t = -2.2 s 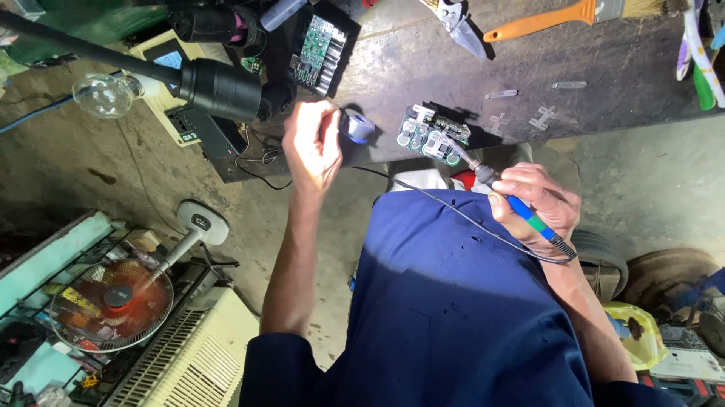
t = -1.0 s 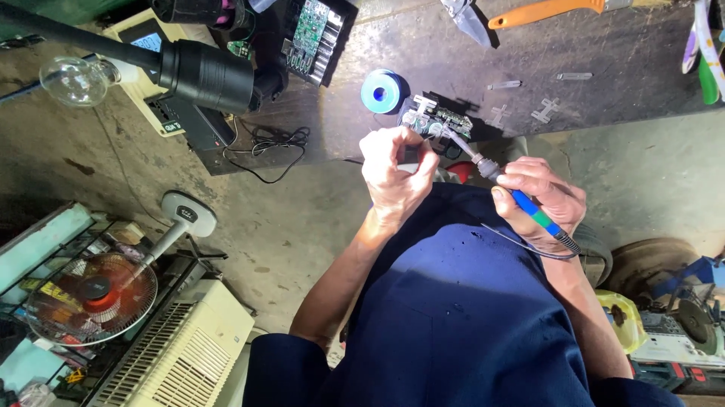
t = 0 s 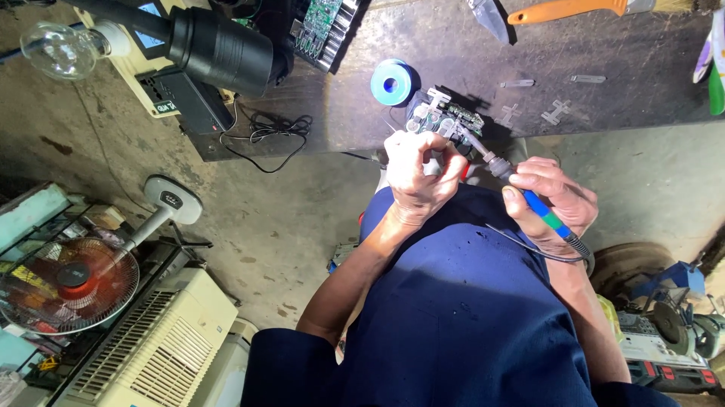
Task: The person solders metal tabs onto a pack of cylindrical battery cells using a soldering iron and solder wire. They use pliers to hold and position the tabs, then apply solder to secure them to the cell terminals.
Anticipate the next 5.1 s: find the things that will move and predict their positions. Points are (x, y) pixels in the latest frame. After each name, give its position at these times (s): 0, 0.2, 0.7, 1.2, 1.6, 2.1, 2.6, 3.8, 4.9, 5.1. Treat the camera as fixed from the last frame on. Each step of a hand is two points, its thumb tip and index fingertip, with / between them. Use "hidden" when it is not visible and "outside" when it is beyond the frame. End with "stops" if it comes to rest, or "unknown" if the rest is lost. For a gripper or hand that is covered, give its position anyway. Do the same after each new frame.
blue-handled soldering iron: (522, 191) (522, 191) (522, 190) (522, 189) (522, 190) (525, 189) (527, 185) (529, 183) (537, 183) (537, 180)
folding knife with gold handle: (485, 11) (485, 11) (485, 11) (485, 11) (485, 11) (485, 11) (485, 11) (485, 11) (458, 25) (371, 122)
left hand: (442, 144)/(445, 147) (442, 146)/(441, 148) (442, 142)/(441, 147) (443, 142)/(442, 145) (368, 123)/(367, 118) (418, 153)/(418, 130) (440, 171)/(430, 157) (461, 148)/(441, 134) (481, 50)/(474, 79) (416, 126)/(426, 138)
right hand: (503, 186)/(514, 180) (505, 187)/(514, 180) (505, 187)/(514, 179) (506, 184)/(515, 179) (505, 186)/(514, 178) (506, 187)/(515, 179) (510, 185)/(518, 176) (511, 184)/(519, 175) (516, 180)/(526, 174) (514, 177)/(525, 173)

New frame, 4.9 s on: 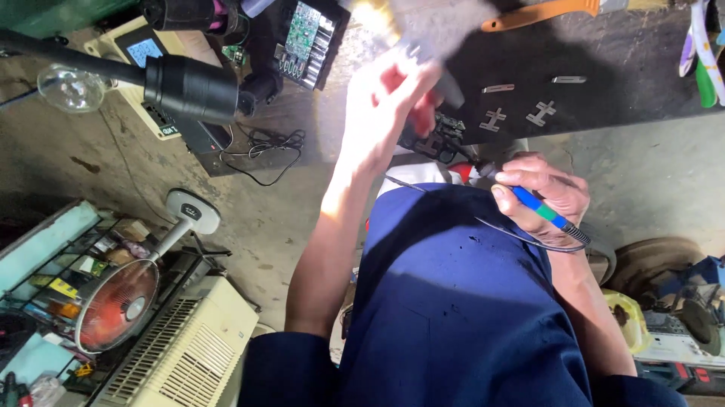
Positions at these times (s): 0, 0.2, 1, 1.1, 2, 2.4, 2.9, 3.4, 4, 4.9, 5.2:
blue-handled soldering iron: (512, 189) (510, 186) (503, 191) (503, 192) (504, 191) (505, 190) (507, 195) (506, 194) (507, 192) (531, 190) (533, 190)
folding knife with gold handle: (406, 51) (341, 141) (375, 165) (378, 166) (381, 156) stops
left hand: (435, 70)/(434, 96) (388, 141)/(399, 151) (410, 154)/(401, 151) (414, 154)/(405, 151) (410, 146)/(403, 145) (411, 146)/(404, 148) stops
right hand: (492, 186)/(500, 180) (488, 184)/(499, 179) (486, 190)/(495, 184) (485, 190)/(494, 184) (488, 188)/(495, 181) (489, 190)/(495, 183) (493, 195)/(500, 184) (491, 193)/(496, 186) (493, 192)/(498, 184) (518, 191)/(529, 182) (520, 191)/(531, 182)

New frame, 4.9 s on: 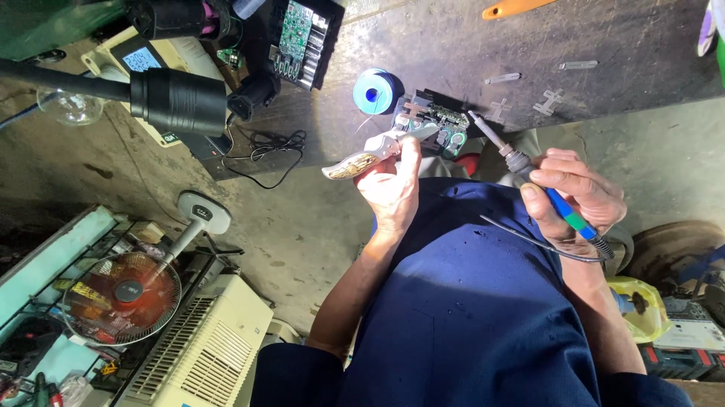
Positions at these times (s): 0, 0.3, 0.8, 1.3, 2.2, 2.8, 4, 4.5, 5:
blue-handled soldering iron: (539, 184) (541, 185) (539, 184) (538, 183) (538, 185) (540, 186) (570, 184) (553, 186) (550, 151)
folding knife with gold handle: (381, 150) (380, 150) (381, 150) (382, 150) (381, 149) (382, 149) hidden (454, 21) (454, 21)
right hand: (525, 186)/(537, 176) (528, 186)/(539, 176) (527, 185)/(537, 175) (523, 186)/(532, 177) (525, 186)/(535, 176) (526, 189)/(537, 177) (570, 207)/(564, 188) (546, 194)/(548, 187) (532, 181)/(551, 159)

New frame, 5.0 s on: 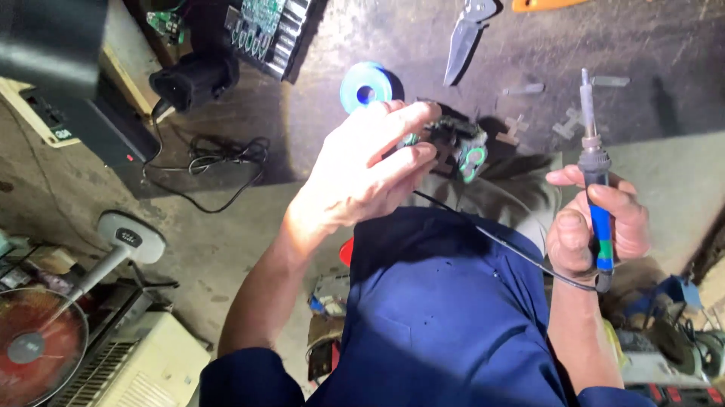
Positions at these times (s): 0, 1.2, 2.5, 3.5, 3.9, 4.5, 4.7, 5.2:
blue-handled soldering iron: (596, 181) (530, 181) (521, 137) stops
battery pack with green cells and metal tabs: (442, 141) (449, 159) (448, 149) (443, 155) (443, 162) (442, 168) (441, 171) (441, 175)
left hand: (432, 155)/(428, 150) (447, 188)/(435, 177) (461, 157)/(457, 155) (459, 143)/(452, 129) (462, 148)/(453, 148) (463, 139)/(453, 146) (464, 142)/(453, 147) (422, 146)/(413, 142)
right hand: (572, 218)/(595, 191) (468, 205)/(522, 185) (456, 165)/(516, 147) (461, 164)/(513, 155) (456, 179)/(514, 150) (456, 184)/(514, 151) (456, 185)/(514, 150) (461, 174)/(517, 143)

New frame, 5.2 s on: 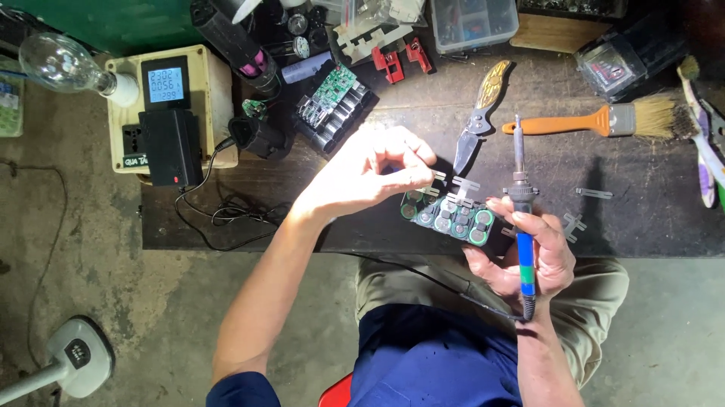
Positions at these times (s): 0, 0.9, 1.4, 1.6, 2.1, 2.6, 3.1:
blue-handled soldering iron: (523, 217) (523, 218) (543, 226) (574, 243) (610, 278) (588, 280) (575, 275)
battery pack with green cells and metal tabs: (447, 216) (450, 213) (451, 215) (456, 217) (452, 254) (456, 251) (451, 271)
left hand: (431, 183)/(423, 184) (425, 162)/(423, 168) (438, 254)/(392, 208) (507, 258)/(417, 205) (442, 287)/(440, 210) (401, 228)/(479, 235) (407, 246)/(473, 244)
right hand: (467, 251)/(520, 216) (464, 250)/(514, 219) (494, 264)/(536, 234) (525, 282)/(570, 259) (559, 315)/(614, 292) (522, 312)/(588, 297) (521, 312)/(575, 291)

